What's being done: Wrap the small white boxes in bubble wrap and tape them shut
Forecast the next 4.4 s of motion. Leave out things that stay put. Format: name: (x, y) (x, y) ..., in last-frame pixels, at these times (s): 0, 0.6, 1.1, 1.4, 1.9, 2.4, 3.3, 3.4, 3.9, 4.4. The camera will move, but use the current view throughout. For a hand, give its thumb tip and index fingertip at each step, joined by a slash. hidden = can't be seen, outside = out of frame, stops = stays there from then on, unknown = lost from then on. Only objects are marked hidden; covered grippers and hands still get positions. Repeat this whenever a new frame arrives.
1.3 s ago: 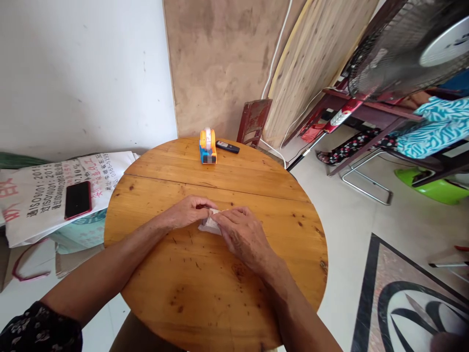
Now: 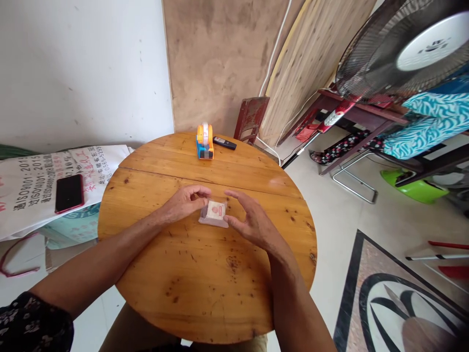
small white box with red logo: (215, 211) (215, 211) (216, 213) (213, 212) (213, 212) (215, 213) (216, 227) (217, 228) (214, 231) (211, 228)
pinkish bubble wrap sheet: (214, 215) (213, 215) (214, 216) (212, 216) (211, 216) (214, 216) (224, 218) (224, 219) (216, 218) (222, 211)
left hand: (210, 202)/(212, 195) (212, 206)/(215, 194) (213, 207)/(216, 195) (214, 206)/(217, 198) (213, 206)/(217, 198) (214, 208)/(216, 197) (217, 243)/(230, 204) (219, 237)/(228, 206) (209, 213)/(219, 195) (208, 196)/(212, 186)
right hand: (226, 216)/(223, 193) (221, 219)/(218, 198) (229, 213)/(221, 206) (219, 213)/(215, 211) (220, 217)/(216, 213) (223, 204)/(220, 207) (246, 185)/(245, 187) (247, 185)/(247, 186) (219, 203)/(225, 210) (240, 192)/(241, 202)

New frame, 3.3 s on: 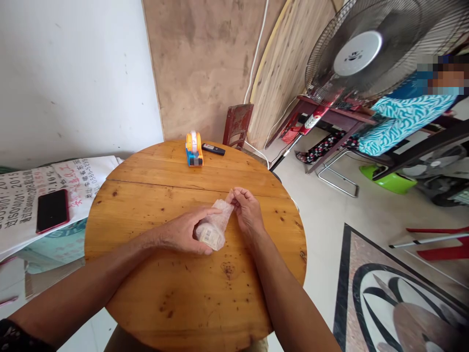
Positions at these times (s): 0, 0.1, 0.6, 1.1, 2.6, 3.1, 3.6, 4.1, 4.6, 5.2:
small white box with red logo: (207, 234) (208, 235) (206, 238) (203, 235) (203, 219) (203, 219) (203, 219) (203, 219) (203, 219) (261, 202)
pinkish bubble wrap sheet: (215, 224) (216, 225) (207, 224) (213, 218) (208, 205) (211, 204) (210, 222) (210, 216) (203, 227) (204, 223)
left hand: (209, 250)/(220, 210) (210, 244)/(218, 212) (200, 220)/(209, 201) (198, 204)/(202, 193) (180, 196)/(180, 177) (193, 215)/(203, 203) (196, 310)/(210, 307) (193, 222)/(193, 195) (191, 214)/(201, 193) (197, 234)/(205, 197)
right hand: (234, 190)/(234, 192) (235, 190)/(236, 190) (209, 209)/(215, 216) (229, 197)/(231, 207) (238, 194)/(238, 195) (237, 195)/(238, 192) (237, 195)/(237, 192) (238, 194)/(237, 190) (224, 207)/(222, 198) (258, 210)/(260, 195)

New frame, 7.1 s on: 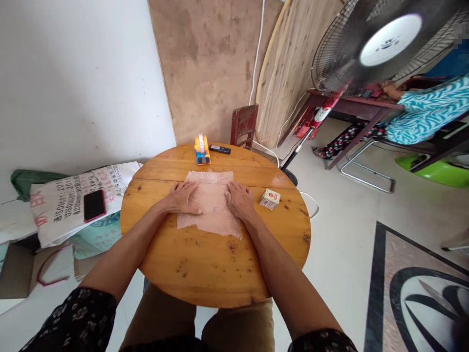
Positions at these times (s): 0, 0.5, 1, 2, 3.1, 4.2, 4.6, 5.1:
left hand: (201, 213)/(197, 184) (191, 204)/(196, 182) (192, 201)/(197, 183) (193, 202)/(198, 183) (190, 198)/(196, 185) (208, 225)/(207, 195) (206, 227)/(205, 194) (197, 213)/(200, 190)
right hand: (227, 192)/(226, 186) (226, 191)/(224, 186) (225, 190)/(224, 185) (227, 190)/(225, 185) (232, 192)/(227, 186) (235, 191)/(229, 186) (221, 223)/(221, 207) (269, 205)/(271, 189)

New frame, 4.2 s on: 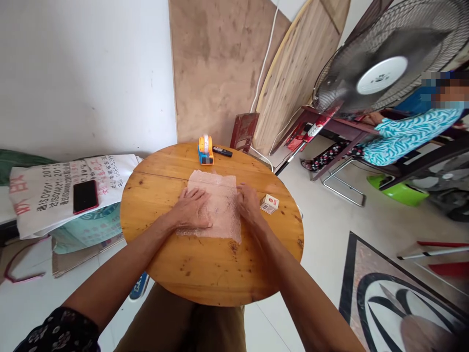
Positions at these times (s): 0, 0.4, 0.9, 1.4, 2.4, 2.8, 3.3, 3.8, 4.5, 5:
small white box with red logo: (270, 203) (270, 203) (268, 204) (215, 194) (212, 203) stops
left hand: (209, 224)/(209, 194) (207, 226)/(207, 193) (199, 212)/(202, 189) (196, 205)/(202, 185) (193, 205)/(202, 187) (192, 206)/(201, 187) (191, 206)/(200, 188) (191, 205)/(199, 187) (197, 228)/(204, 227) (202, 214)/(206, 215)
right hand: (237, 193)/(231, 188) (222, 223)/(222, 208) (267, 209)/(270, 194) (217, 202)/(213, 185) (213, 212)/(213, 191) (233, 187)/(231, 185) (231, 187)/(232, 186) (231, 188)/(231, 187) (214, 211)/(210, 195) (216, 207)/(211, 193)

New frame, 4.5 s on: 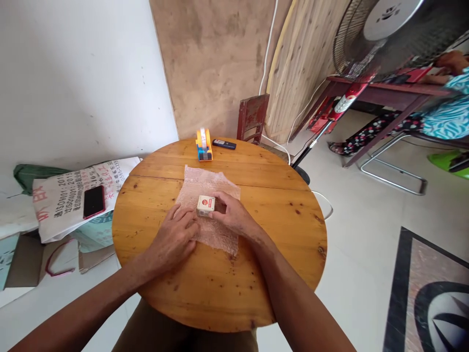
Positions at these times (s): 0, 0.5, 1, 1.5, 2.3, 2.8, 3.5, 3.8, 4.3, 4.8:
small white box with red logo: (206, 205) (207, 203) (209, 203) (210, 201) (207, 201) (205, 203) (202, 200) (202, 199) (200, 198) hidden
pinkish bubble wrap sheet: (208, 210) (210, 212) (211, 196) (211, 197) (208, 194) (209, 191) (204, 195) (200, 195) (200, 193) (206, 187)
left hand: (190, 234)/(198, 233) (192, 219)/(197, 220) (204, 203)/(203, 205) (208, 197)/(203, 199) (208, 197)/(208, 186) (207, 197)/(208, 183) (189, 199)/(193, 193) (187, 201)/(183, 191) (191, 201)/(183, 201) (205, 196)/(199, 199)
right hand: (210, 215)/(205, 197) (210, 210)/(205, 194) (225, 191)/(218, 180) (219, 196)/(224, 200) (212, 203)/(205, 186) (209, 207)/(207, 201) (210, 207)/(202, 200) (208, 206)/(203, 203) (208, 203)/(204, 201) (209, 202)/(204, 195)

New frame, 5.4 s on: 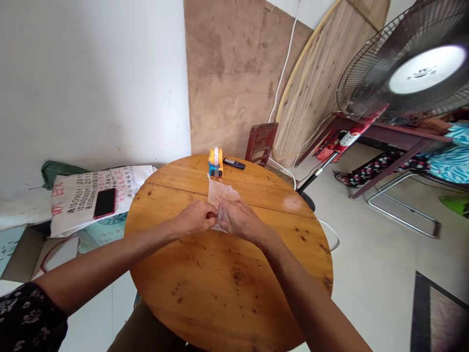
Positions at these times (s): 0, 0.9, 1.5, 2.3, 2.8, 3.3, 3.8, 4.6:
pinkish bubble wrap sheet: (221, 200) (229, 209) (223, 206) (218, 202) (219, 204) (221, 205) (222, 207) (223, 208)
left hand: (213, 220)/(217, 224) (215, 219)/(224, 217) (216, 219)/(225, 218) (214, 215)/(218, 204) (216, 218)/(218, 213) (216, 218)/(218, 216) stops
right hand: (222, 221)/(217, 210) (239, 218)/(246, 207) (231, 214)/(237, 200) (224, 220)/(220, 204) (236, 206)/(228, 194) (233, 195)/(232, 198) (237, 194)/(228, 196) (234, 187)/(227, 188)

